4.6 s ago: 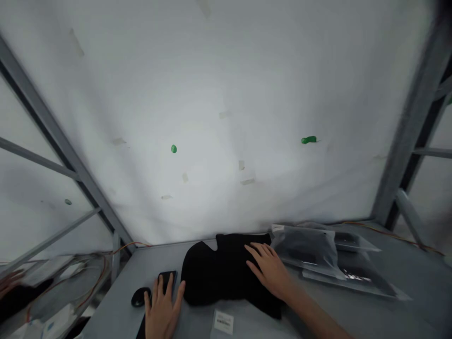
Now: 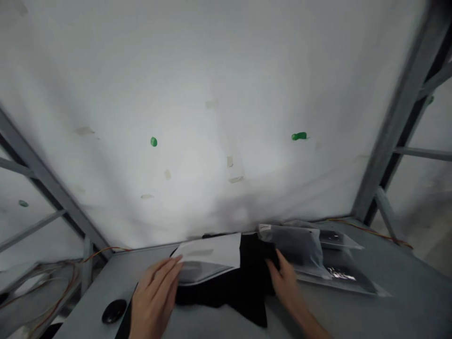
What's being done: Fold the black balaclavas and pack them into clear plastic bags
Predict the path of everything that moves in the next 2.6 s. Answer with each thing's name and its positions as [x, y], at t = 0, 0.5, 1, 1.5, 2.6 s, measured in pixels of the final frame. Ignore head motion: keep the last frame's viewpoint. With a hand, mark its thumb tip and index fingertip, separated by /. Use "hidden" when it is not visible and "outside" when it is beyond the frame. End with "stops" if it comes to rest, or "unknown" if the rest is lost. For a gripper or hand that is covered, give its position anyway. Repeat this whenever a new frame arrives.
black balaclava: [260, 258] [298, 238] [229, 295] [225, 289] [225, 265]
clear plastic bag with white label: [209, 258] [233, 267] [230, 261] [227, 256] [224, 263]
left hand: [175, 277]/[186, 264] [212, 278]/[223, 269] unknown
right hand: [267, 259]/[264, 250] [290, 244]/[293, 236] [240, 299]/[229, 294] [234, 297]/[220, 276] [251, 266]/[241, 260]

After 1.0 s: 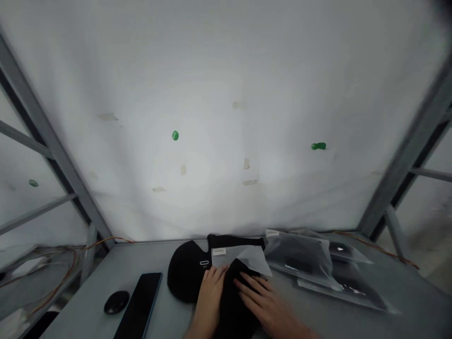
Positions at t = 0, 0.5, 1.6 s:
black balaclava: [237, 295] [232, 289] [232, 265]
right hand: [248, 300]/[236, 294] [241, 298]/[228, 275] [258, 269]/[248, 261]

